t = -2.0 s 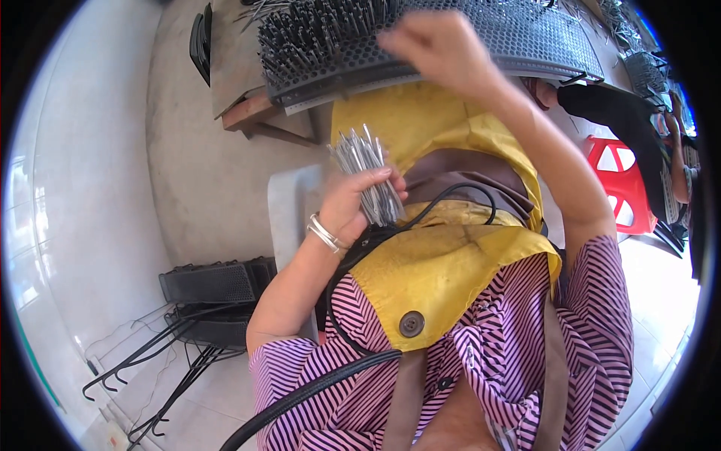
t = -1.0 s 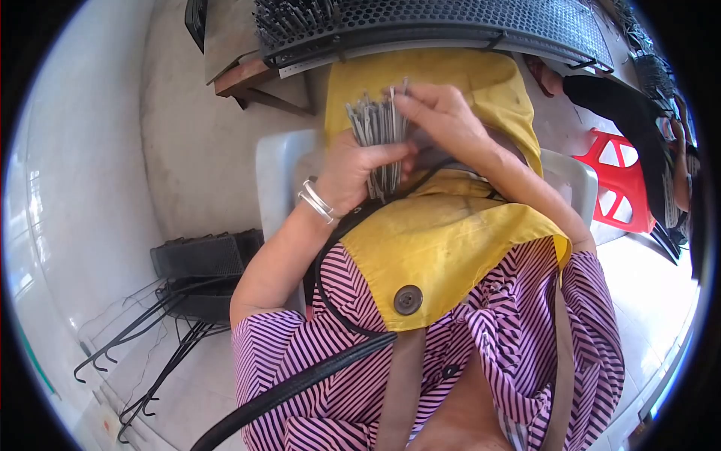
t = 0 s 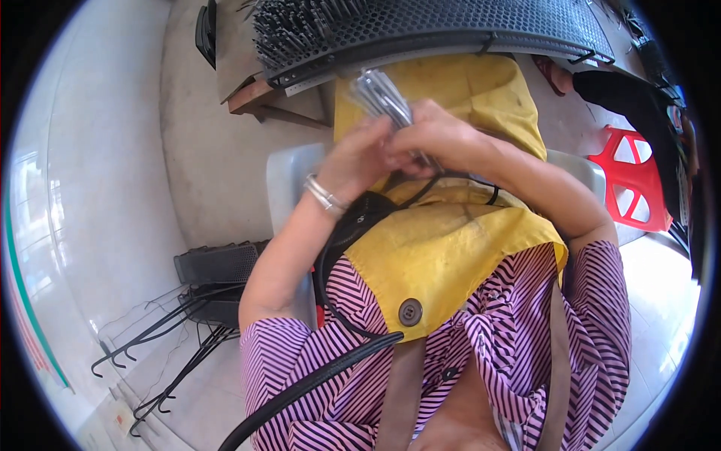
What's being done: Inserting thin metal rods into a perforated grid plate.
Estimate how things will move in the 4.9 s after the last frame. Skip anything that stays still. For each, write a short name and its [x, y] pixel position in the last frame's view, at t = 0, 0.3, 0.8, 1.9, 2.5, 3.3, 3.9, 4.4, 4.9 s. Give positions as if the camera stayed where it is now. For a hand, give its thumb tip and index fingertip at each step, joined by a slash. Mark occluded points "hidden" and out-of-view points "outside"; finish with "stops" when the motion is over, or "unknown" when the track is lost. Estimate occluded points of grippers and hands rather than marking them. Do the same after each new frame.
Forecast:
bundle of thin metal rods: [391, 110] [368, 125] [393, 165] [368, 154] [372, 153] [370, 154] [369, 154] [374, 154] [377, 154]
small bunch of metal rods: hidden hidden hidden [424, 38] outside hidden hidden hidden hidden
left hand: [379, 111]/[409, 108] [384, 115]/[400, 109] [421, 178]/[424, 159] [390, 151]/[392, 147] [395, 151]/[397, 145] [391, 152]/[394, 148] [391, 152]/[395, 147] [398, 155]/[402, 147] [405, 161]/[414, 148]
right hand: [393, 149]/[393, 148] [383, 164]/[387, 167] [405, 155]/[402, 157] [433, 13]/[420, 17] outside [348, 6]/outside outside [386, 114]/[381, 102] [406, 130]/[404, 137]

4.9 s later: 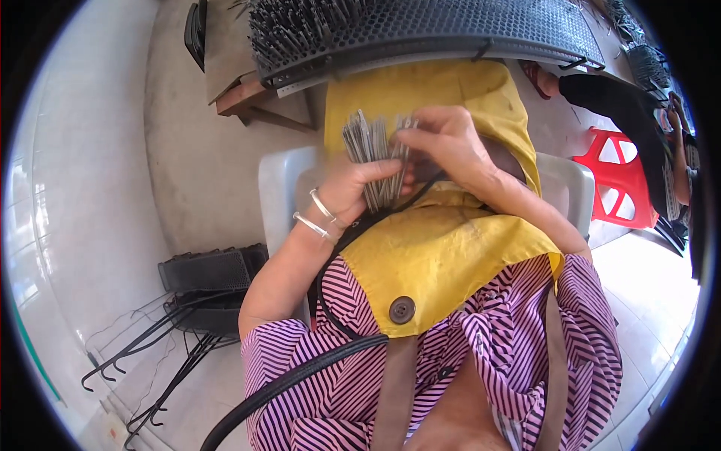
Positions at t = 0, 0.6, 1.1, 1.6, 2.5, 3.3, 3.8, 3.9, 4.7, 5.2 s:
small bunch of metal rods: [403, 147] [410, 146] [383, 4] [372, 3] hidden hidden hidden hidden hidden hidden
small bunch of metal rods: hidden hidden hidden hidden hidden [408, 153] [407, 5] [404, 6] [382, 4] [368, 17]
left hand: [401, 164]/[409, 151] [397, 156]/[402, 145] [385, 150]/[391, 153] [389, 153]/[393, 153] [390, 153]/[394, 154] [403, 165]/[404, 154] [386, 150]/[393, 151] [385, 150]/[390, 151] [390, 151]/[396, 151] [390, 152]/[396, 152]
right hand: [402, 133]/[400, 140] [408, 125]/[403, 119] outside outside outside [404, 142]/[405, 145] outside outside outside [374, 15]/[367, 8]

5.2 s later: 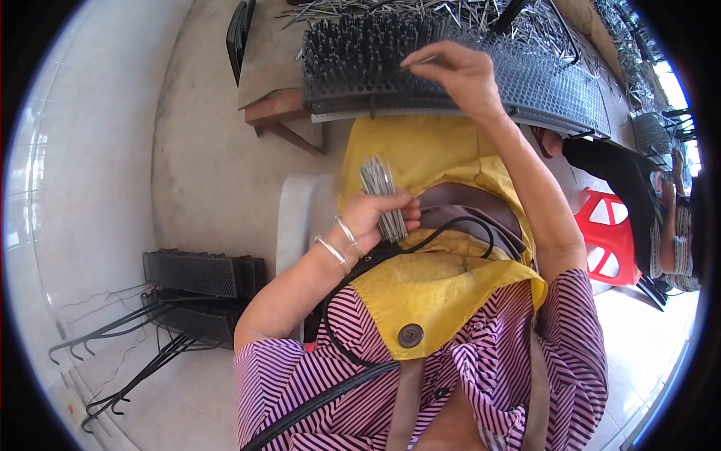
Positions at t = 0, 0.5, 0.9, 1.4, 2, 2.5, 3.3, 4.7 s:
bundle of thin metal rods: [384, 196] [384, 195] [391, 200] [392, 199] [400, 203] [389, 195] stops
small bunch of metal rods: hidden hidden hidden [424, 195] [435, 202] [444, 168] [434, 59] hidden
left hand: [405, 194]/[410, 195] [406, 194]/[410, 197] [409, 199]/[419, 199] [417, 205]/[425, 194] [429, 221]/[426, 210] [408, 189]/[413, 187] [402, 187]/[407, 188] [405, 190]/[407, 188]
right hand: [420, 65]/[415, 56] [387, 45]/[393, 41] [423, 73]/[427, 58] [419, 182]/[416, 186] [434, 191]/[428, 188] [449, 145]/[445, 145] [448, 48]/[446, 40] [389, 52]/[400, 50]

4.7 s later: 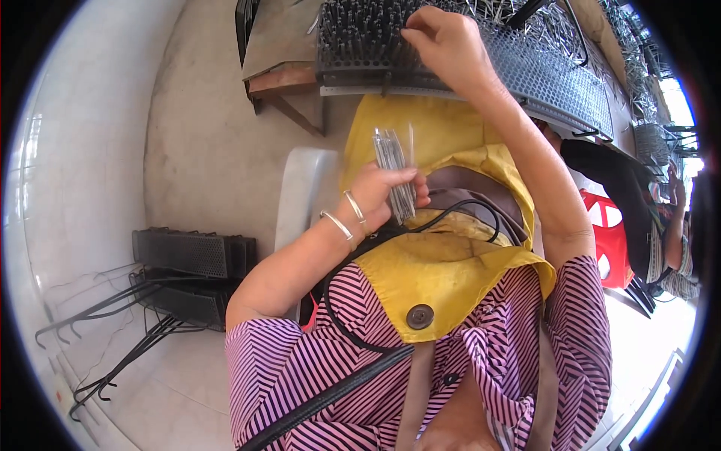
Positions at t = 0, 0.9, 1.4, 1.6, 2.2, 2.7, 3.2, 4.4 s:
bundle of thin metal rods: [394, 173] [395, 184] [400, 188] [406, 189] [416, 166] [432, 148] [408, 144] [425, 141]
small bunch of metal rods: hidden hidden hidden hidden hidden hidden [440, 137] [494, 18]
left hand: [413, 168]/[414, 167] [413, 181]/[414, 181] [416, 203]/[422, 195] [420, 202]/[425, 196] [425, 175]/[426, 172] [439, 163]/[443, 159] [428, 161]/[427, 147] [446, 150]/[450, 156]
right hand: [409, 29]/[420, 29] [382, 120]/[397, 103] [393, 156]/[403, 158] [407, 153]/[408, 145] [426, 149]/[420, 144] [455, 136]/[453, 143] [439, 133]/[437, 133] [510, 12]/[510, 11]

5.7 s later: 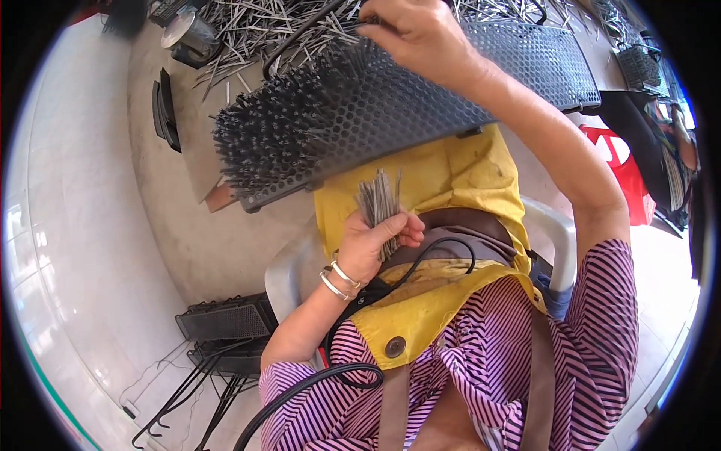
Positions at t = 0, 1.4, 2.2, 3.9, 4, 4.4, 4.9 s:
small bunch of metal rods: hidden hidden [412, 184] [412, 33] [411, 30] [409, 20] [405, 20]
right hand: [373, 27]/[381, 19] [366, 34]/[384, 36] [407, 185]/[403, 179] [422, 28]/[424, 18] [420, 26]/[422, 18] [414, 19]/[415, 11] [409, 20]/[409, 16]

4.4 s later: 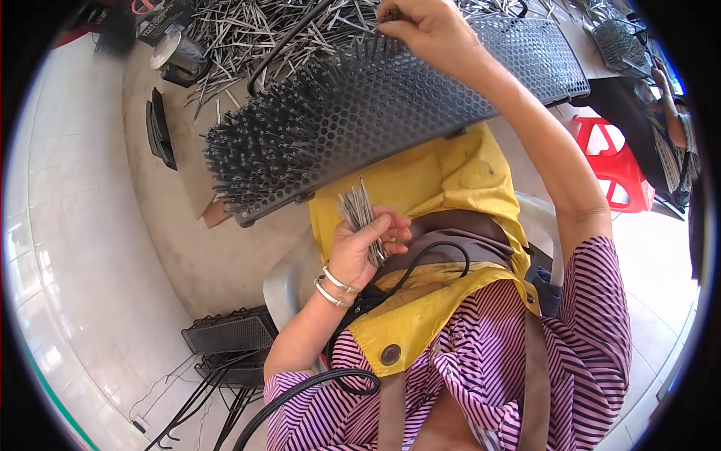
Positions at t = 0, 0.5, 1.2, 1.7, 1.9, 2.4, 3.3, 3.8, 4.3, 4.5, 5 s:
small bunch of metal rods: hidden hidden hidden hidden hidden hidden [392, 206] [435, 144] [435, 21] [426, 21] [410, 20]
left hand: [383, 218]/[394, 212] [382, 217]/[391, 212] [382, 218]/[390, 211] [382, 217]/[393, 209] [389, 221]/[404, 213] [387, 220]/[403, 211] [397, 230]/[411, 227] [384, 221]/[401, 215] [387, 225]/[405, 216] stops
right hand: [390, 24]/[391, 16] [386, 25]/[386, 20] [383, 18]/[376, 4] [397, 16]/[393, 9] [403, 24]/[404, 22] [414, 39]/[415, 25] [395, 199]/[386, 186] [457, 116]/[455, 101] [463, 7]/outside [450, 6]/outside [417, 4]/outside

